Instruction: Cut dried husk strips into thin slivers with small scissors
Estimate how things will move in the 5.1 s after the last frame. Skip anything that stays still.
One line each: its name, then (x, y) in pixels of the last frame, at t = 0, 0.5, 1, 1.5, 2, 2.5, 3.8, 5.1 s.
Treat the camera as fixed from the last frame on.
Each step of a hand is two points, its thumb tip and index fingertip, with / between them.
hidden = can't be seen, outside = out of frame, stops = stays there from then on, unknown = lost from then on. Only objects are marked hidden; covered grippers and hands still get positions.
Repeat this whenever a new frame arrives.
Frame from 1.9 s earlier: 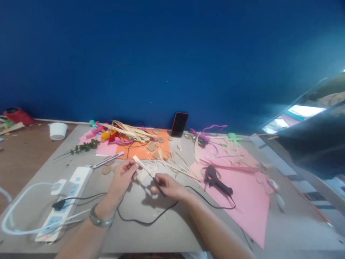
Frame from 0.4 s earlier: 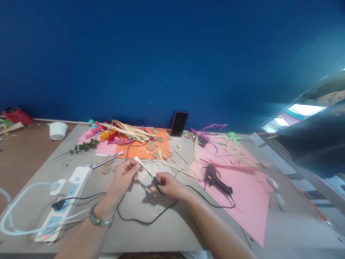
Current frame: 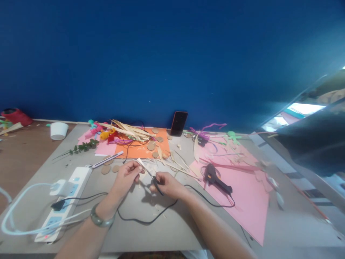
small black-handled scissors: (153, 178) (153, 177) (153, 178) (153, 180) (153, 180) (158, 172) (163, 167) (153, 178)
short dried husk strip: (141, 163) (141, 163) (139, 165) (138, 165) (137, 164) (129, 168) (127, 175) hidden
short dried husk strip: hidden hidden hidden hidden hidden hidden (154, 180) (138, 162)
left hand: (143, 167)/(142, 171) (143, 166)/(141, 170) (142, 168)/(141, 169) (139, 167)/(138, 169) (140, 165)/(141, 161) (129, 171)/(131, 168) (156, 180)/(151, 181) (140, 164)/(139, 166)
right hand: (149, 189)/(160, 184) (150, 188)/(161, 184) (150, 190)/(162, 185) (153, 191)/(159, 190) (156, 188)/(158, 194) (161, 180)/(163, 186) (155, 176)/(164, 176) (149, 191)/(159, 186)

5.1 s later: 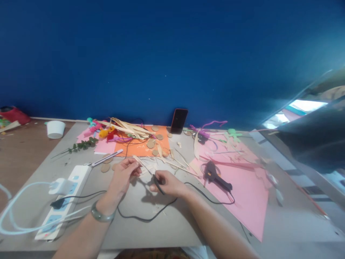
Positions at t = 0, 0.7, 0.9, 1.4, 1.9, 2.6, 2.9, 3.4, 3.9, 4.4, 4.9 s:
small black-handled scissors: (153, 176) (153, 176) (153, 176) (153, 176) (153, 177) (159, 171) (158, 171) (158, 170) (162, 167) stops
short dried husk strip: (137, 160) (138, 160) (138, 161) (138, 161) (139, 161) (150, 173) (152, 177) (150, 175) (146, 173) stops
left hand: (140, 163)/(139, 164) (141, 163)/(139, 165) (141, 163)/(139, 165) (141, 163)/(139, 165) (140, 163)/(138, 166) (149, 172)/(145, 167) (153, 175)/(149, 174) (150, 171)/(148, 173) (141, 161)/(144, 164) (148, 168)/(147, 172) (145, 165)/(146, 170)
right hand: (149, 189)/(159, 183) (149, 188)/(160, 183) (149, 187)/(160, 183) (150, 187)/(161, 183) (149, 190)/(160, 184) (152, 185)/(160, 178) (151, 182)/(160, 179) (151, 182)/(161, 178) stops

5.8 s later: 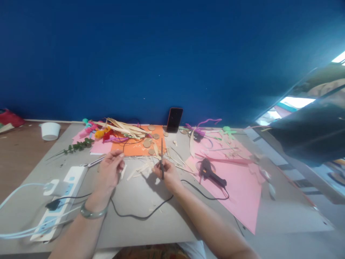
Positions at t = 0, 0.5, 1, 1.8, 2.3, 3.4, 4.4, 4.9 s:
small black-handled scissors: (162, 161) (156, 165) (167, 157) (153, 168) (155, 164) (159, 159) stops
short dried husk strip: (136, 166) (145, 171) (127, 165) hidden hidden hidden hidden hidden
left hand: (126, 155)/(122, 153) (143, 167)/(142, 170) (129, 164)/(128, 160) (129, 168)/(130, 164) (129, 172)/(130, 170) (138, 165)/(138, 166) (138, 165)/(136, 165) (141, 166)/(139, 165)
right hand: (152, 169)/(161, 169) (148, 176)/(158, 174) (157, 162)/(166, 165) (157, 172)/(160, 172) (160, 170)/(163, 170) (160, 166)/(164, 167) stops

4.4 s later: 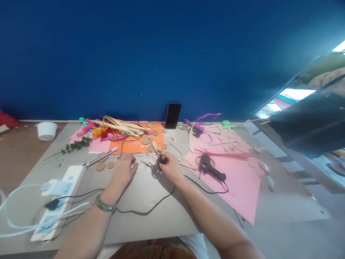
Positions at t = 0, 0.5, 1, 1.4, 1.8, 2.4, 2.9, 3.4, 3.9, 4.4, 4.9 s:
small black-handled scissors: (158, 155) (158, 155) (158, 156) (158, 156) (159, 155) (160, 156) (154, 161) (154, 161) (149, 170) stops
short dried husk strip: hidden hidden hidden hidden hidden (136, 166) (146, 171) (145, 169) (136, 158) stops
left hand: (137, 163)/(136, 162) (141, 163)/(138, 162) (149, 175)/(152, 174) (125, 159)/(126, 159) (121, 166)/(120, 169) (134, 165)/(135, 166) (147, 166)/(144, 169) (144, 164)/(142, 167) (137, 160)/(137, 163) stops
right hand: (159, 162)/(164, 164) (159, 162)/(163, 164) (159, 162)/(164, 163) (157, 161)/(163, 163) (155, 162)/(162, 163) (155, 164)/(161, 163) (149, 174)/(157, 170) (147, 173)/(156, 170) (144, 181)/(154, 176) stops

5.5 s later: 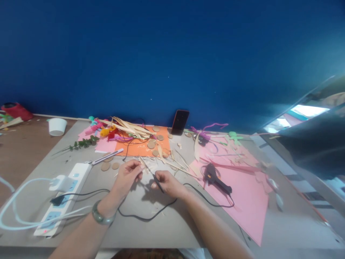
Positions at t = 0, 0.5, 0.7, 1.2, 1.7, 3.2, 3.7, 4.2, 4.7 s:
small black-handled scissors: (154, 176) (162, 166) (163, 163) (160, 167) (157, 169) (154, 175) stops
short dried husk strip: (143, 163) (148, 171) (152, 177) (154, 182) (150, 173) (143, 168) stops
left hand: (144, 165)/(143, 169) (148, 167)/(147, 172) (153, 174)/(152, 180) (155, 175)/(154, 180) (150, 170)/(147, 171) (143, 165)/(140, 167) stops
right hand: (149, 187)/(162, 183) (155, 174)/(160, 176) (156, 173)/(156, 172) (156, 177)/(160, 177) (152, 178)/(157, 178) (149, 185)/(160, 184) (152, 185)/(160, 185) stops

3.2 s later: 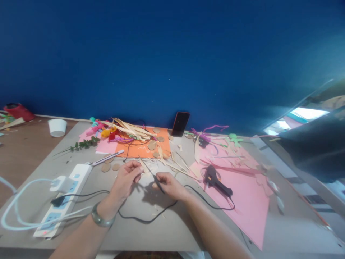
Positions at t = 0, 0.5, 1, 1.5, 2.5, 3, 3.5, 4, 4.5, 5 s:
short dried husk strip: (144, 170) (145, 171) (145, 170) (145, 171) (150, 179) (149, 173) stops
left hand: (144, 167)/(140, 168) (145, 168)/(141, 169) (145, 169)/(142, 170) (145, 169)/(142, 170) (150, 172)/(148, 173) (145, 168)/(144, 172) stops

